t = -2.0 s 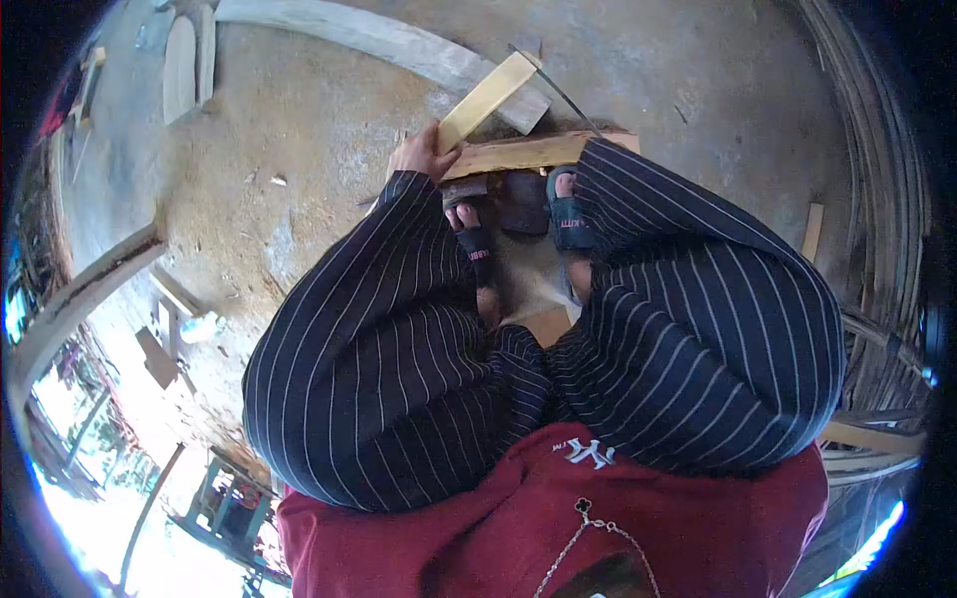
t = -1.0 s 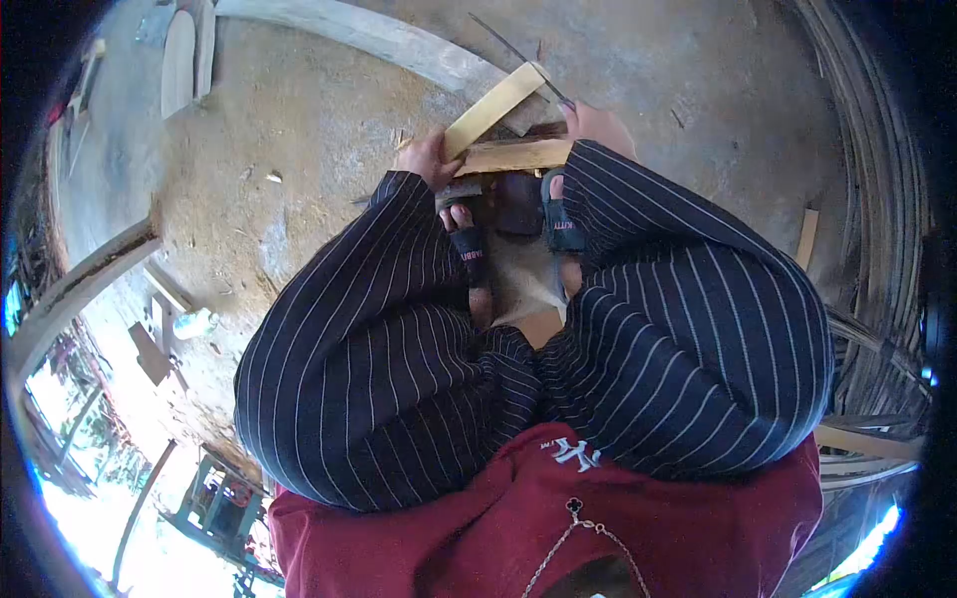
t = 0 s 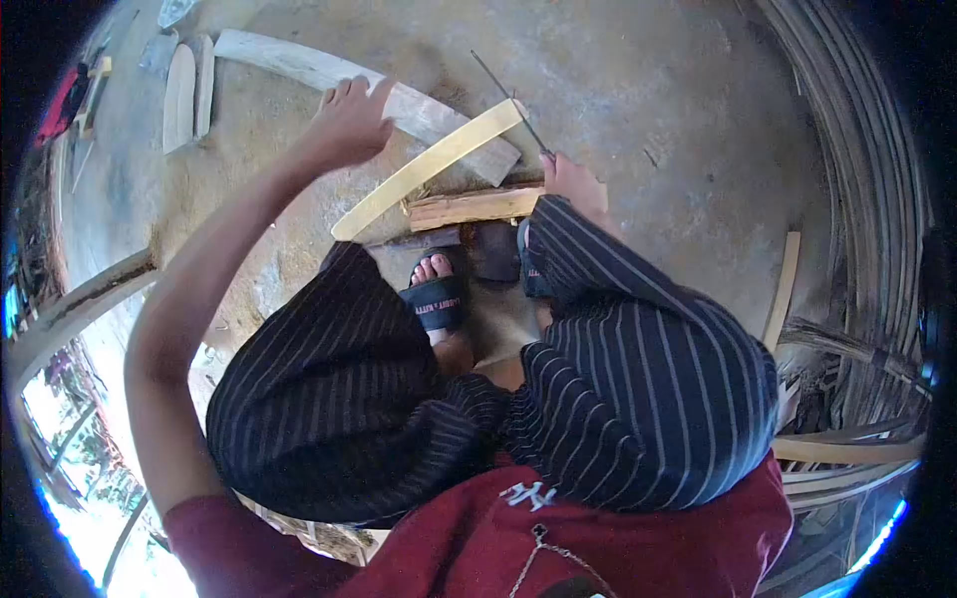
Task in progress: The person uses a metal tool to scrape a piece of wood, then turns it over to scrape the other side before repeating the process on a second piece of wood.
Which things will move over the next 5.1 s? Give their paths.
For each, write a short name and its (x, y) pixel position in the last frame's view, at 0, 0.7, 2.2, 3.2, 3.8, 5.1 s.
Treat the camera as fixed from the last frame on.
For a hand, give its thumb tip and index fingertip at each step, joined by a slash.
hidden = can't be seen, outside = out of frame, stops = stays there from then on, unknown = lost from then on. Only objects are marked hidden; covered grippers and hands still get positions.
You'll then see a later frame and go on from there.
thin metal file: (517, 111) (529, 140) (538, 131) (544, 140) (544, 145) (540, 138)
left hand: (394, 119)/(392, 74) (509, 129)/(474, 107) (507, 130)/(486, 111) stops
right hand: (544, 157)/(556, 168) (542, 158)/(553, 166) (559, 171)/(567, 177) (568, 187)/(574, 199) (572, 198)/(580, 211) (564, 189)/(575, 196)

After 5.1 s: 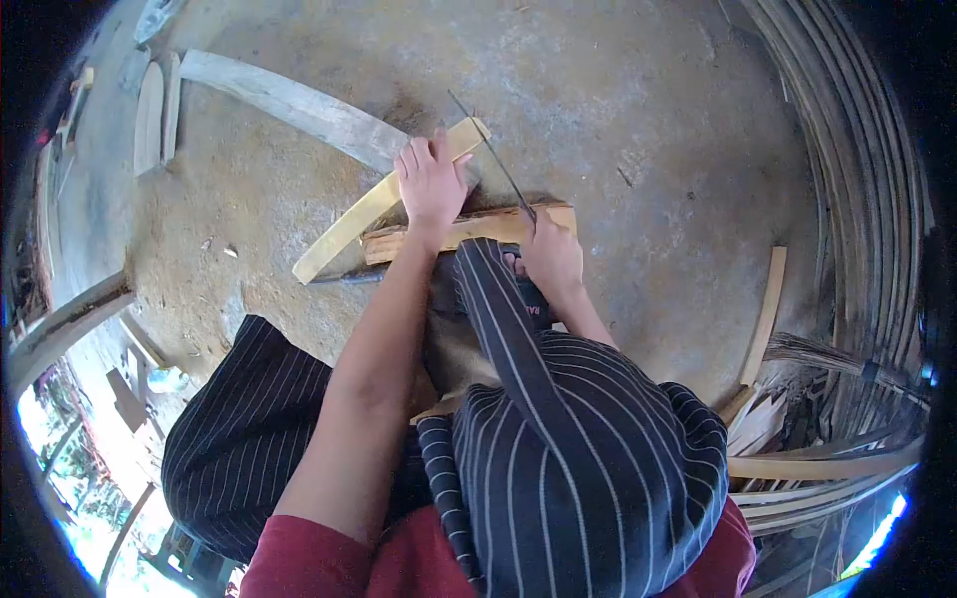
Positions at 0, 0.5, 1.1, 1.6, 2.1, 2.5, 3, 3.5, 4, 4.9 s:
pale yellow wood strip: (383, 196) (380, 197) (373, 203) (371, 199) (372, 204) (369, 208) (364, 205) (366, 200) stops
thin metal file: (499, 161) (505, 173) (502, 168) (491, 142) (477, 123) hidden hidden hidden (469, 121) (498, 163)
right hand: (525, 218)/(538, 224) (530, 226)/(540, 232) (525, 222)/(534, 227) (513, 196)/(528, 201) (505, 171)/(516, 181) unknown

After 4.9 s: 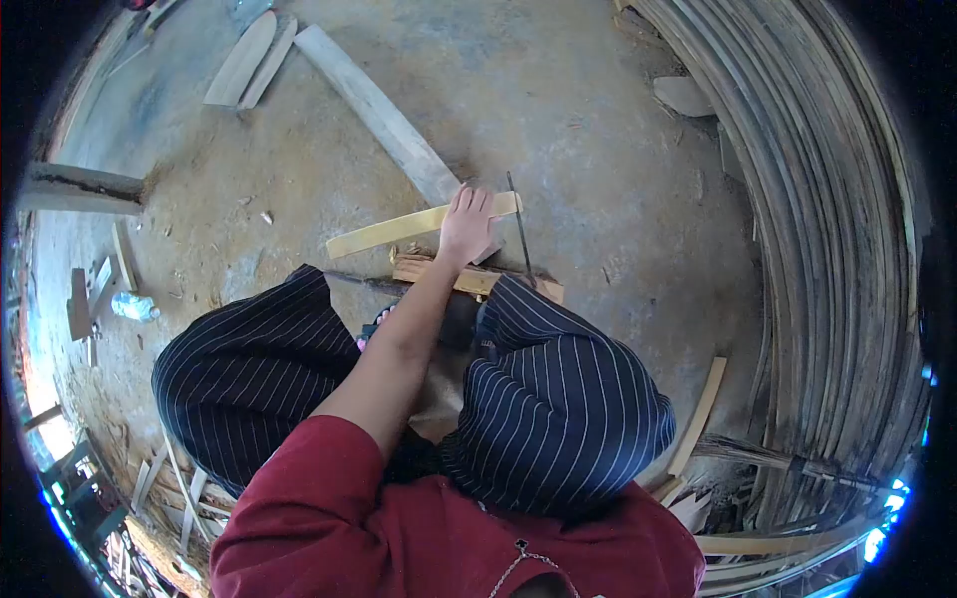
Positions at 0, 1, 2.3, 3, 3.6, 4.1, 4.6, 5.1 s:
thin metal file: (522, 236) (520, 218) (525, 234) (521, 228) (523, 230) (513, 195) (512, 190) (518, 207)
right hand: (523, 255)/(528, 266) (520, 261)/(530, 272) (512, 278)/(516, 272) (525, 275)/(533, 285) (531, 273)/(533, 280) (517, 239)/(521, 251) (519, 228)/(523, 239) (523, 243)/(525, 254)

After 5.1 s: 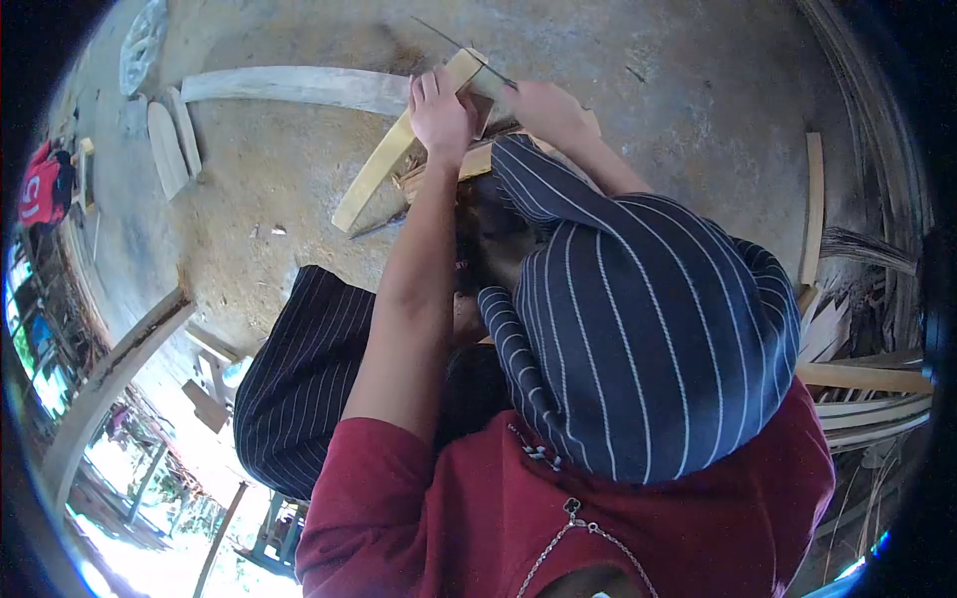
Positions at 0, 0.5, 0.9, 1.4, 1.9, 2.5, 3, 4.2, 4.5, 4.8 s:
thin metal file: (476, 58) (495, 71) (500, 78) (484, 65) (475, 54) (502, 79) (503, 80) (462, 55) stops
left hand: (465, 86)/(442, 69) (464, 85)/(438, 64) (466, 82)/(440, 66) (464, 83)/(438, 68) (465, 84)/(442, 68) (465, 84)/(443, 66) (465, 86)/(442, 66) (433, 98)/(413, 73) (442, 109)/(416, 88) (443, 130)/(416, 101)
right hand: (508, 91)/(522, 99) (527, 112)/(544, 117) (532, 123)/(542, 127) (516, 120)/(527, 112) (508, 99)/(519, 106) (528, 136)/(534, 128) (521, 114)/(530, 119) (505, 96)/(522, 97) (497, 110)/(509, 101) (488, 104)/(501, 97)

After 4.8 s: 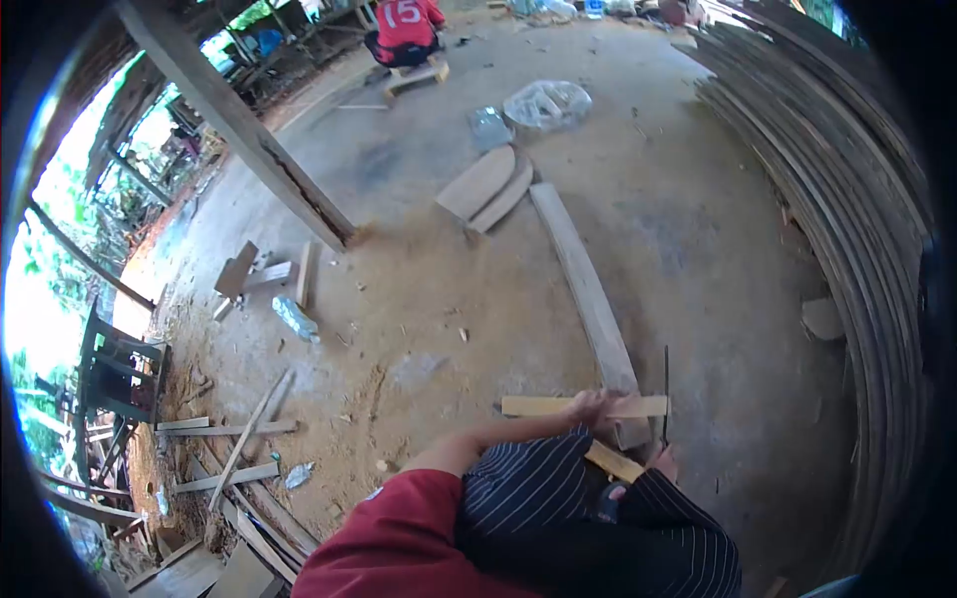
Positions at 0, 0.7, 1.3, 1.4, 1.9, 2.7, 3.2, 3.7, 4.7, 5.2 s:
pale yellow wood strip: (583, 405) (583, 408) (581, 406) (581, 408) (586, 402) (593, 394) (588, 403) (588, 404) (603, 413) (597, 409)
thin metal file: (665, 404) (668, 422) (667, 408) (667, 418) (669, 410) (673, 417) (665, 420) (668, 422) (665, 398) (668, 443)
left hand: (616, 426)/(626, 398) (618, 424)/(635, 391) (620, 419)/(639, 391) (619, 418)/(638, 389) (622, 412)/(638, 384) (624, 401)/(636, 370) (621, 417)/(640, 386) (617, 413)/(632, 382) stops
right hand: (649, 439)/(655, 440) (650, 430)/(655, 433) (653, 418)/(657, 422) (651, 416)/(655, 420) (663, 441)/(666, 446) (670, 459)/(672, 463) (660, 458)/(663, 466) (668, 460)/(672, 466) (668, 438)/(670, 445) (660, 484)/(665, 484)

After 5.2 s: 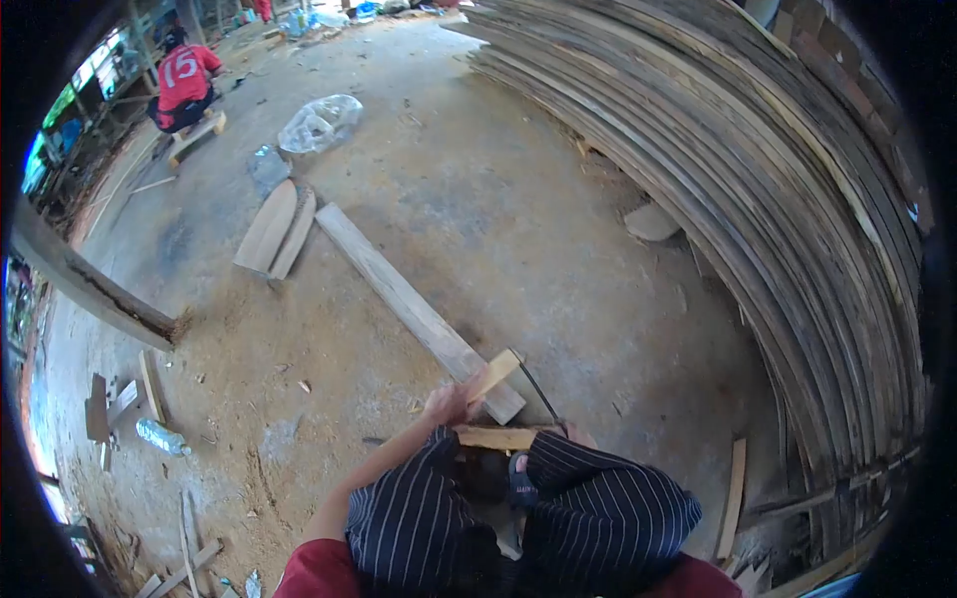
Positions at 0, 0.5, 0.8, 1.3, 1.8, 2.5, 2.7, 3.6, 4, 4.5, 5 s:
pale yellow wood strip: (456, 401) (444, 393) (444, 387) (434, 397) (449, 402) (455, 402) (454, 401) (446, 395) stops
thin metal file: (543, 398) (533, 387) (528, 384) (526, 380) (513, 364) (521, 368) (521, 364) (515, 364) (512, 368) (512, 370) (520, 381)
left hand: (480, 399)/(480, 367) (474, 391)/(472, 358) (467, 387)/(466, 355) (469, 391)/(470, 360) (474, 398)/(476, 367) (481, 395)/(485, 370) (478, 390)/(486, 370) (459, 378)/(462, 371) (470, 391)/(468, 367) stops
right hand: (557, 436)/(562, 433) (548, 422)/(554, 425) (546, 415)/(554, 421) (535, 416)/(539, 422) (530, 396)/(539, 400) (540, 406)/(547, 408) (538, 407)/(543, 407) (536, 403)/(543, 405) (532, 406)/(540, 410) (534, 406)/(541, 412) (538, 421)/(548, 425)

